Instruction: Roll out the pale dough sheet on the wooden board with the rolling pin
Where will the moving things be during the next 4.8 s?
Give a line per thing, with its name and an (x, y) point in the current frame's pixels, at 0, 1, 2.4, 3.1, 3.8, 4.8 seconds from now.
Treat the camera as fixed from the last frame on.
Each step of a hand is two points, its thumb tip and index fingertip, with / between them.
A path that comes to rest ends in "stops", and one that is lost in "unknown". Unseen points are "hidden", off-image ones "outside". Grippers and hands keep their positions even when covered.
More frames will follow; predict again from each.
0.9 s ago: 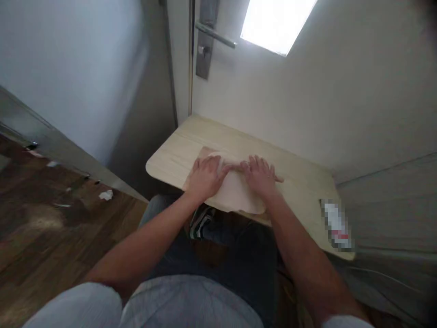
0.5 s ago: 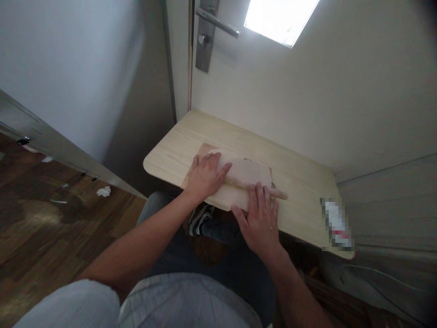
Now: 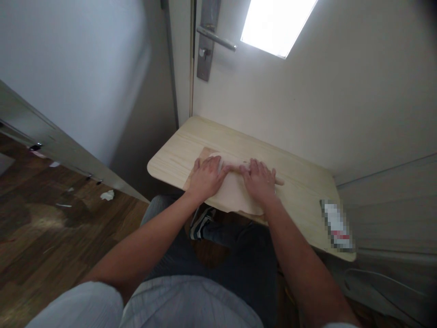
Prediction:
wooden rolling pin: (246, 170) (256, 187) (253, 178) (248, 188) (250, 191) (254, 193)
left hand: (229, 167)/(223, 160) (222, 159)/(226, 155) (227, 148)/(227, 147) (242, 170)/(242, 164) (239, 185)/(240, 168) (241, 189)/(243, 171)
right hand: (243, 170)/(250, 161) (249, 186)/(254, 175) (250, 172)/(254, 165) (250, 197)/(255, 184) (267, 192)/(268, 186) (269, 204)/(278, 192)

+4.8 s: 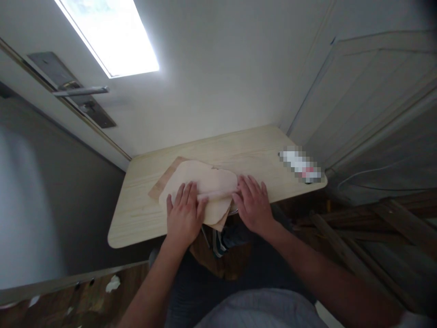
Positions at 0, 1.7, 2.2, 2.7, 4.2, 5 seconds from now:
wooden rolling pin: (218, 194) (208, 174) (209, 179) (213, 197) (217, 192) (212, 205)
left hand: (204, 200)/(198, 183) (198, 164)/(195, 157) (200, 172)/(194, 165) (198, 180)/(199, 170) (164, 215)/(170, 200) (182, 198)/(182, 185)
right hand: (235, 195)/(237, 177) (211, 162)/(218, 154) (214, 172)/(219, 167) (215, 210)/(222, 188) (234, 200)/(233, 197) (228, 209)/(227, 204)

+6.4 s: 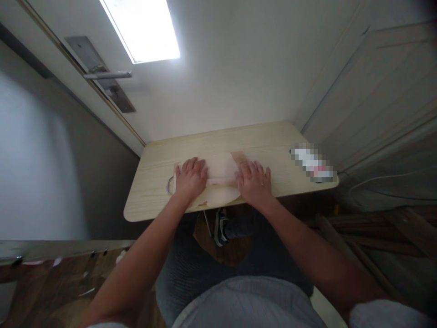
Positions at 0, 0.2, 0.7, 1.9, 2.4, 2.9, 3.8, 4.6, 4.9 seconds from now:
wooden rolling pin: (223, 181) (224, 188) (224, 196) (221, 188) (219, 182) (215, 173) (216, 175) (227, 173) (227, 170)
left hand: (205, 169)/(204, 162) (205, 179)/(204, 170) (202, 187)/(203, 178) (202, 183)/(202, 174) (199, 178)/(199, 169) (194, 163)/(194, 155) (200, 162)/(197, 156) (211, 154)/(210, 149) (214, 149)/(213, 147)
right hand: (238, 174)/(240, 164) (240, 191)/(243, 177) (239, 209)/(242, 192) (239, 193)/(240, 183) (235, 181)/(237, 169) (225, 164)/(227, 154) (225, 166)/(229, 155) (235, 160)/(241, 151) (233, 155)/(239, 148)

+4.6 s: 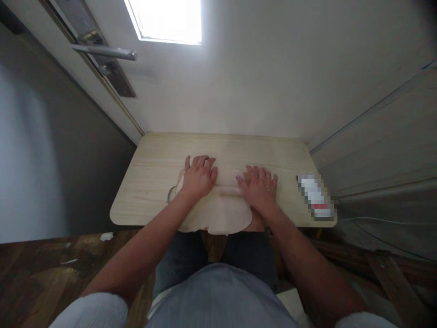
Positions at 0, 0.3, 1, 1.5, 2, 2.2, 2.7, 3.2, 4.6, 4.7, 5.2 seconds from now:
wooden rolling pin: (228, 190) (228, 186) (232, 202) (228, 188) (225, 178) (227, 184) (228, 186) (224, 175) (209, 198) (204, 198) (200, 190)
left hand: (215, 168)/(215, 160) (219, 161)/(217, 156) (219, 200)/(216, 184) (218, 176)/(215, 165) (217, 160)/(214, 153) (219, 171)/(216, 162) (219, 176)/(217, 166) (216, 156)/(213, 151) (196, 207)/(199, 197) (191, 209)/(193, 197) (191, 186)/(187, 170)
right hand: (239, 178)/(247, 167) (238, 170)/(245, 161) (246, 197)/(254, 183) (236, 177)/(244, 166) (231, 162)/(240, 154) (234, 174)/(242, 163) (235, 178)/(242, 166) (230, 158)/(238, 151) (224, 203)/(224, 194) (215, 204)/(218, 191) (204, 185)/(213, 169)

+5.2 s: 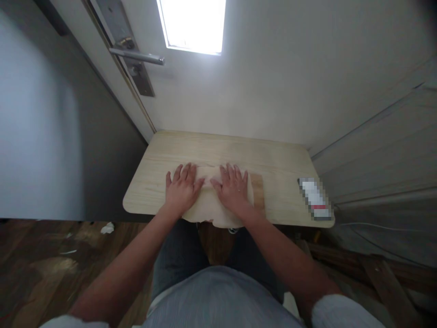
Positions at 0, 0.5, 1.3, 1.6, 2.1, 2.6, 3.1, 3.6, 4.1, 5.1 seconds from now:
wooden rolling pin: (208, 185) (206, 174) (209, 196) (206, 190) (203, 179) (209, 200) (205, 182) (205, 176) (207, 199) (206, 178)
left hand: (201, 180)/(198, 166) (200, 161)/(197, 163) (201, 193)/(191, 178) (198, 180)/(192, 169) (195, 164)/(193, 162) (201, 201)/(195, 185) (198, 169)/(194, 160) (197, 160)/(194, 159) (201, 205)/(192, 185) (201, 163)/(196, 157)
right hand: (213, 180)/(221, 167) (211, 162)/(219, 153) (216, 192)/(223, 177) (214, 179)/(219, 166) (209, 165)/(216, 154) (217, 202)/(225, 185) (211, 170)/(219, 159) (209, 161)/(218, 152) (215, 207)/(224, 187) (211, 167)/(219, 156)

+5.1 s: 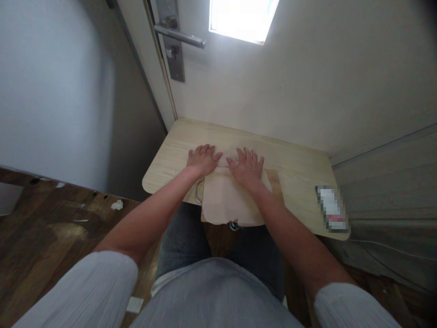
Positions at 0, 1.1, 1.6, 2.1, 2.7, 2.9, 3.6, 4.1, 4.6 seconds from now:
wooden rolling pin: (223, 169) (223, 172) (224, 176) (227, 196) (223, 186) (219, 178) (223, 186) (223, 186) (217, 170)
left hand: (221, 154)/(215, 148) (223, 158)/(216, 148) (221, 166)/(214, 160) (224, 208)/(212, 187) (221, 187)/(212, 168) (217, 171)/(210, 157) (221, 191)/(215, 172) (221, 188)/(215, 170) (214, 156)/(211, 152)
right hand: (230, 159)/(239, 150) (230, 165)/(237, 154) (230, 173)/(237, 162) (235, 209)/(241, 191) (227, 183)/(235, 168) (224, 168)/(230, 156) (227, 187)/(236, 171) (230, 184)/(236, 169) (223, 157)/(228, 148)

